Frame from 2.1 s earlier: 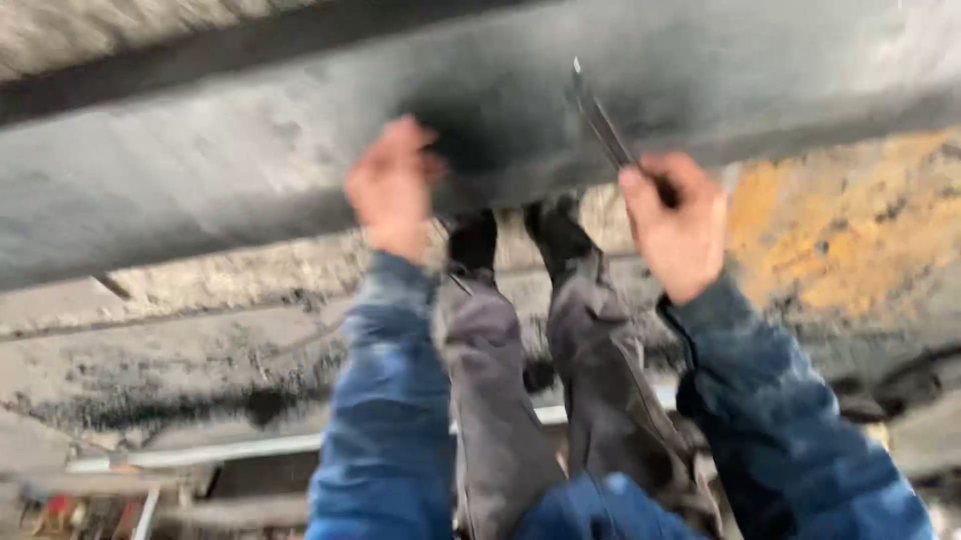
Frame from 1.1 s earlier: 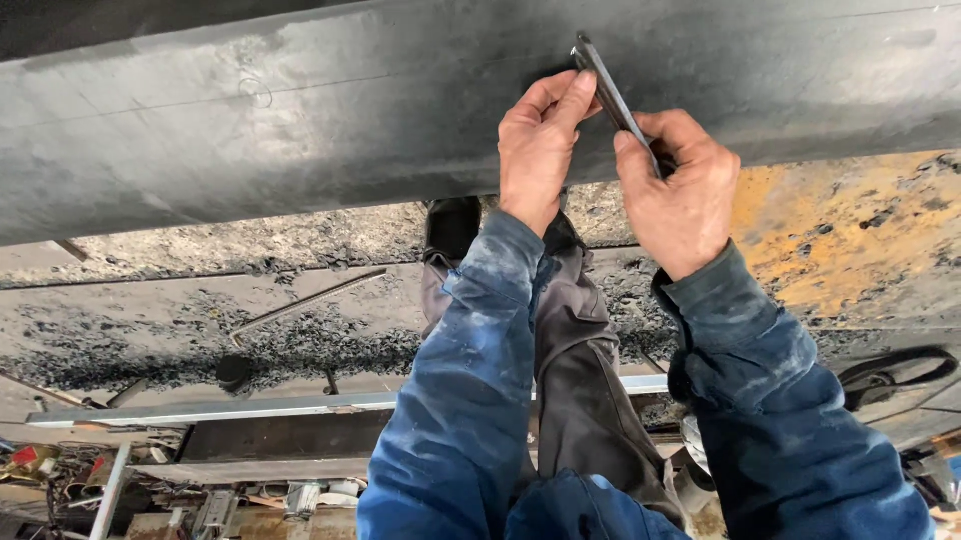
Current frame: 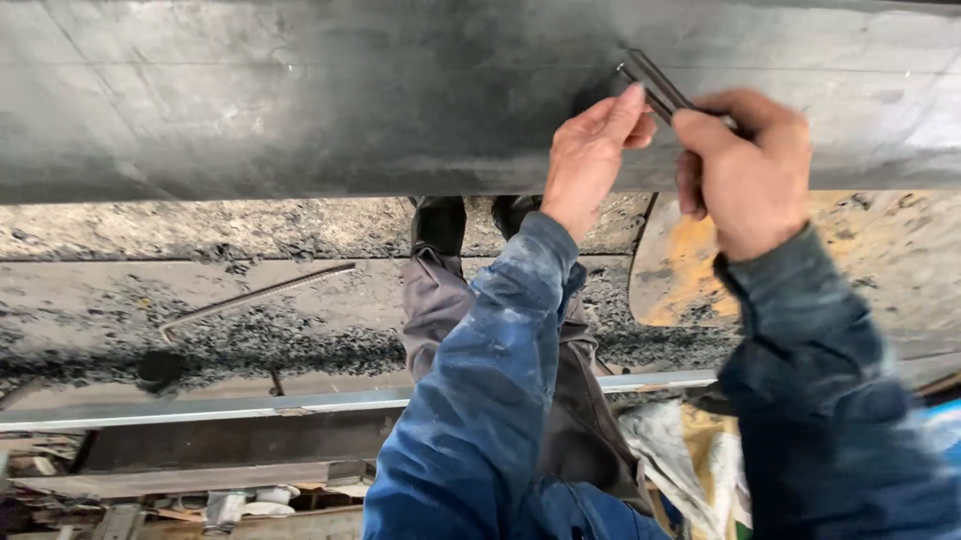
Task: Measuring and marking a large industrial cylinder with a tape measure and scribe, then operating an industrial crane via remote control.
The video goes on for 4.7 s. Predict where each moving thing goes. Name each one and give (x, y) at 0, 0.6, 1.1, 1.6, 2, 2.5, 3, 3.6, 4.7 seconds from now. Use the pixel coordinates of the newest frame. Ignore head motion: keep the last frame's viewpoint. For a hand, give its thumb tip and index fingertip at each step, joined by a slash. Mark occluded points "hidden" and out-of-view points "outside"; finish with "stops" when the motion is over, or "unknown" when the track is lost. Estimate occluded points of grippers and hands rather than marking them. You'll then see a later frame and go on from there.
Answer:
metal divider compass: (668, 96) (649, 115) (650, 83) (707, 154) outside (950, 126) (934, 118) (926, 96) (960, 119)
left hand: (637, 93)/(652, 115) (637, 87)/(640, 125) (541, 90)/(553, 113) (605, 123)/(606, 144) (917, 127)/(894, 119) (917, 93)/(895, 87) (902, 89)/(875, 86) (872, 110)/(865, 97) (926, 93)/(920, 117)
right hand: (685, 116)/(677, 118) (646, 160)/(668, 111) (679, 68)/(647, 96) (736, 179)/(718, 175) outside outside outside outside outside

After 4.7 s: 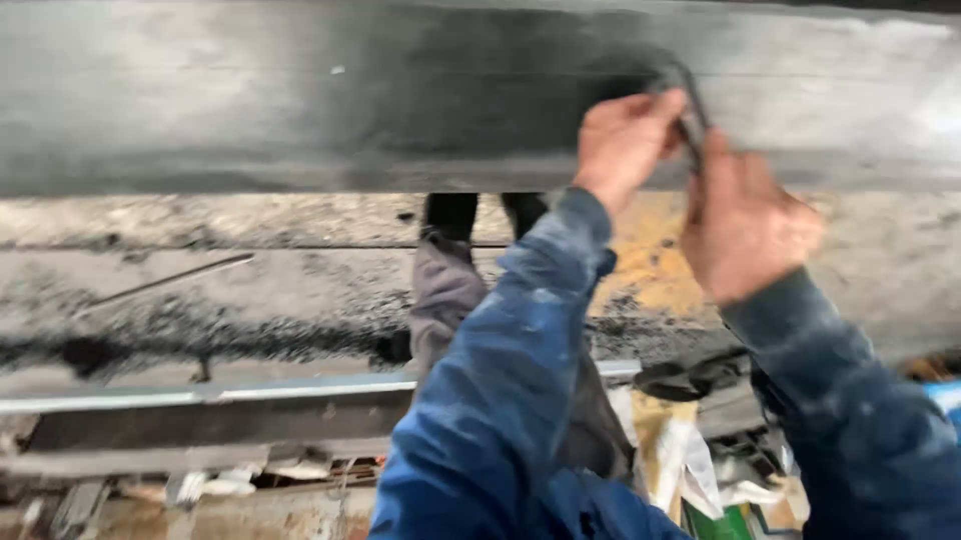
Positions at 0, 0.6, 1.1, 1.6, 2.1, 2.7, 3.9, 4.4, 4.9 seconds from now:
metal divider compass: (694, 127) (697, 109) (682, 143) outside (960, 151) outside outside outside outside
left hand: (683, 98)/(688, 122) (585, 106)/(592, 125) (584, 106)/(589, 125) (960, 127)/(937, 123) (939, 110)/(914, 114) (939, 111)/(912, 113) (955, 106)/(948, 122) outside/(933, 136) (850, 116)/(839, 132)
right hand: (695, 184)/(722, 139) (733, 108)/(696, 118) (699, 182)/(684, 176) outside outside outside outside outside outside

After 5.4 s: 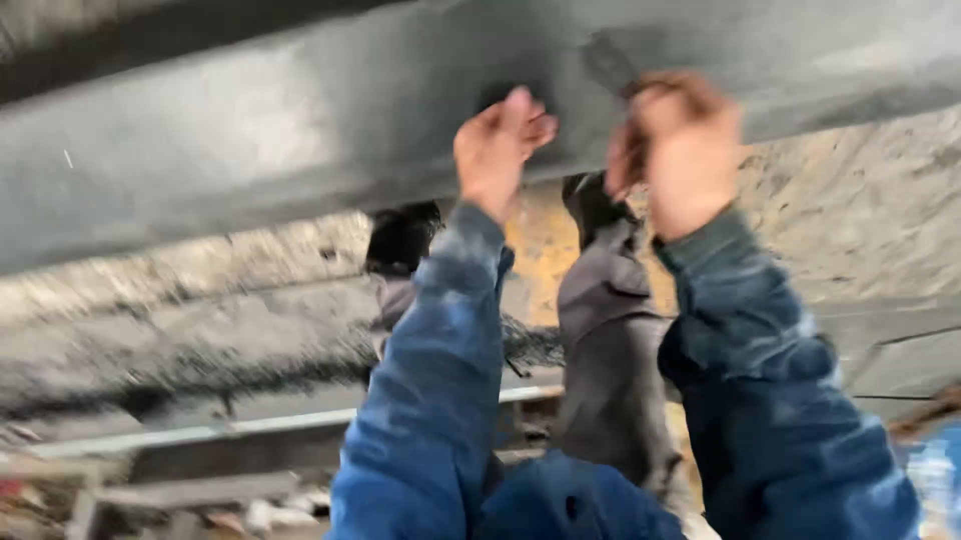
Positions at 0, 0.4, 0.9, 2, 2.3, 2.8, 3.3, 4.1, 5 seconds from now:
metal divider compass: (623, 78) (908, 101) outside outside outside outside outside (439, 345) (54, 357)
left hand: (519, 96)/(538, 111) (862, 66)/(844, 65) outside (933, 16)/(919, 21) outside outside (593, 218)/(589, 238) (362, 446)/(328, 434) (151, 524)/(163, 523)
right hand: (651, 103)/(635, 98) (912, 129)/(913, 113) outside outside outside outside outside (427, 375)/(442, 370) (56, 375)/(109, 381)

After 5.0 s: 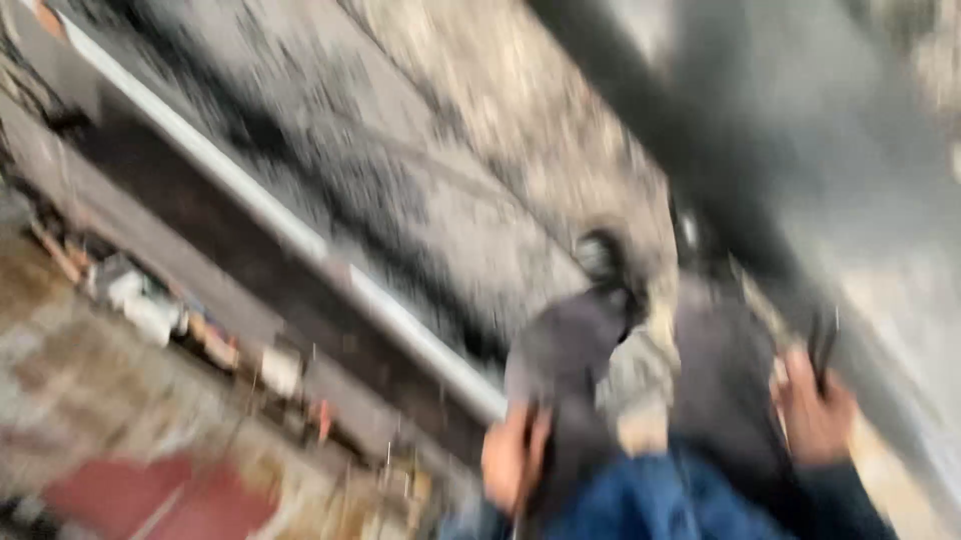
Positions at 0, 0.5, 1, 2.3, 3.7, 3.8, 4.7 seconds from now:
metal divider compass: (821, 348) (539, 183) outside outside outside stops
left hand: (545, 420)/(531, 419) (353, 305)/(351, 296) outside outside outside stops
right hand: (794, 349)/(771, 368) (542, 152)/(534, 178) outside outside outside stops

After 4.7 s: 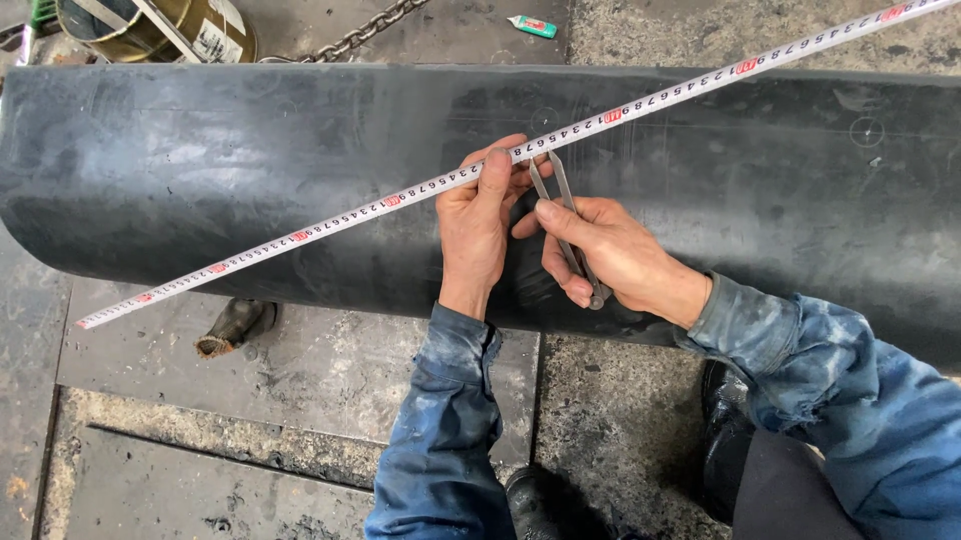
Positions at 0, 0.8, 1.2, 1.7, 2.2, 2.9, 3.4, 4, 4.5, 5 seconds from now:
metal divider compass: (568, 228) (567, 229) (568, 229) (567, 230) (567, 231) (518, 231) (525, 201) (528, 197) (565, 179) (562, 176)
white measuring tape strip: (518, 153) (517, 153) (520, 152) (520, 151) (521, 151) (459, 150) (463, 147) (477, 138) (518, 141) (520, 145)
left hand: (496, 156)/(520, 140) (495, 156)/(519, 140) (496, 155)/(520, 139) (495, 156)/(519, 139) (495, 156)/(519, 139) (446, 156)/(469, 133) (444, 149)/(472, 124) (454, 146)/(487, 121) (499, 148)/(527, 130) (498, 156)/(525, 134)
right hand: (546, 204)/(525, 239) (546, 201)/(524, 237) (546, 202)/(525, 238) (545, 202)/(524, 238) (546, 202)/(525, 238) (518, 246)/(528, 264) (530, 212)/(538, 214) (538, 201)/(543, 208) (563, 182)/(568, 202) (559, 179)/(565, 200)

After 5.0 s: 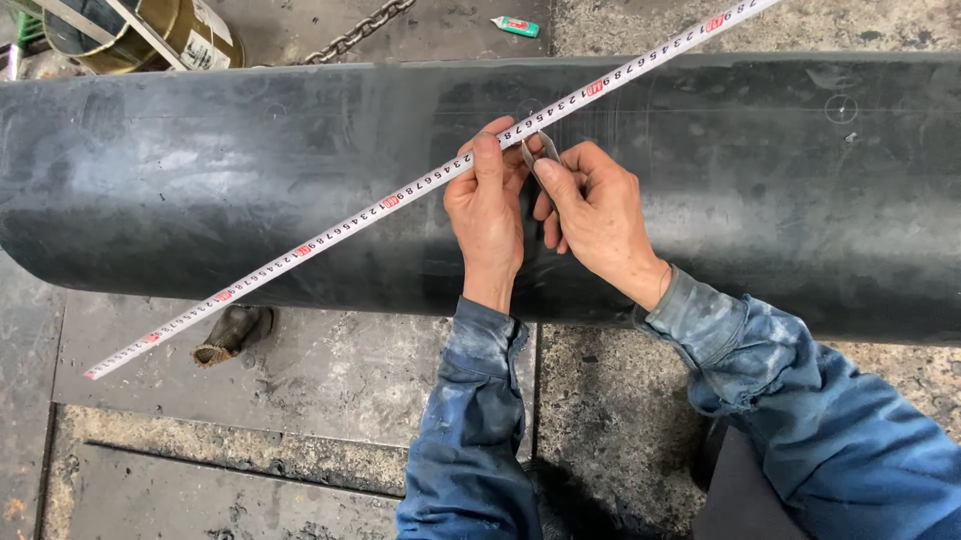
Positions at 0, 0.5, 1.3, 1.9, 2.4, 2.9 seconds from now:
metal divider compass: (547, 162) (546, 161) (544, 161) (543, 162) (538, 170) (566, 200)
white measuring tape strip: (506, 138) (504, 140) (506, 138) (506, 140) (456, 161) (454, 97)
left hand: (483, 144)/(508, 124) (481, 144)/(508, 124) (480, 143)/(506, 125) (479, 143)/(506, 125) (465, 140)/(496, 128) (381, 110)/(411, 119)
right hand: (543, 165)/(550, 186) (542, 164)/(550, 184) (540, 163)/(550, 185) (540, 165)/(549, 186) (543, 178)/(546, 195) (558, 206)/(560, 213)

